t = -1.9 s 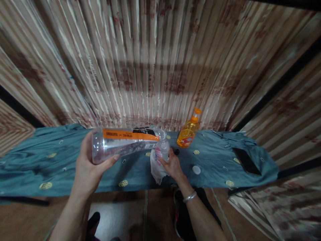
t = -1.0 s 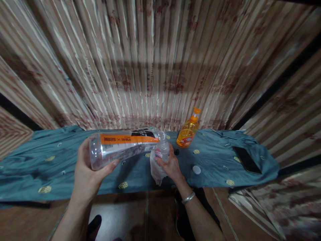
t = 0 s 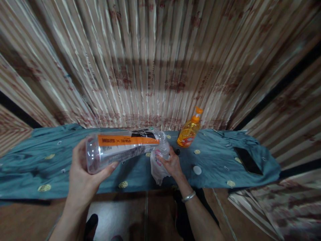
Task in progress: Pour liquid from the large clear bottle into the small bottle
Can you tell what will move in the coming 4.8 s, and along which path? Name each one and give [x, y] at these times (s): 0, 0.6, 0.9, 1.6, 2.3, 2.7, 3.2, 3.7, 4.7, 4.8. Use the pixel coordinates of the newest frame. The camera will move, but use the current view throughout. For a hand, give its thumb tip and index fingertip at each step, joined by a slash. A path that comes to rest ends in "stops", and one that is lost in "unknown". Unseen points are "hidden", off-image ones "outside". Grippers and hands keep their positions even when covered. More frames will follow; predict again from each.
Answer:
left hand: [117, 161]/[92, 137] [121, 162]/[94, 136] [123, 161]/[95, 136] [123, 162]/[95, 134] [124, 163]/[91, 133] [124, 163]/[92, 134] [124, 161]/[95, 138] stops

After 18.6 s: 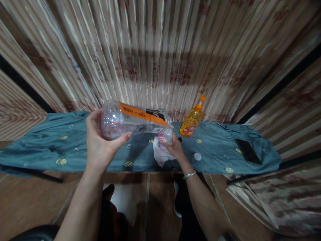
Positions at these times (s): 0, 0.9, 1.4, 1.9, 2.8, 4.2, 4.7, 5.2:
left hand: [133, 135]/[105, 112] [133, 134]/[106, 110] [132, 133]/[105, 108] [132, 133]/[105, 107] [132, 133]/[105, 106] [132, 134]/[104, 104] [132, 131]/[110, 109] [132, 130]/[113, 112]

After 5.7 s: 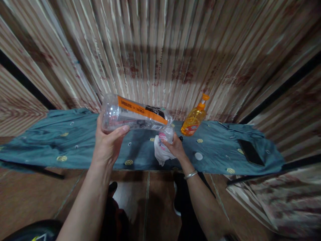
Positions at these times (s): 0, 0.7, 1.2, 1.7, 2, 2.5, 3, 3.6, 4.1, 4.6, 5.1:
large clear bottle with orange label: [135, 115] [135, 114] [136, 115] [135, 114] [134, 114] [134, 113] [134, 112] [133, 111] [133, 109] stops
left hand: [131, 127]/[114, 109] [131, 124]/[121, 115] [135, 127]/[124, 115] [135, 125]/[123, 115] [135, 125]/[123, 116] [135, 124]/[124, 114] [135, 124]/[123, 112] [135, 122]/[125, 114] [135, 120]/[124, 111] stops

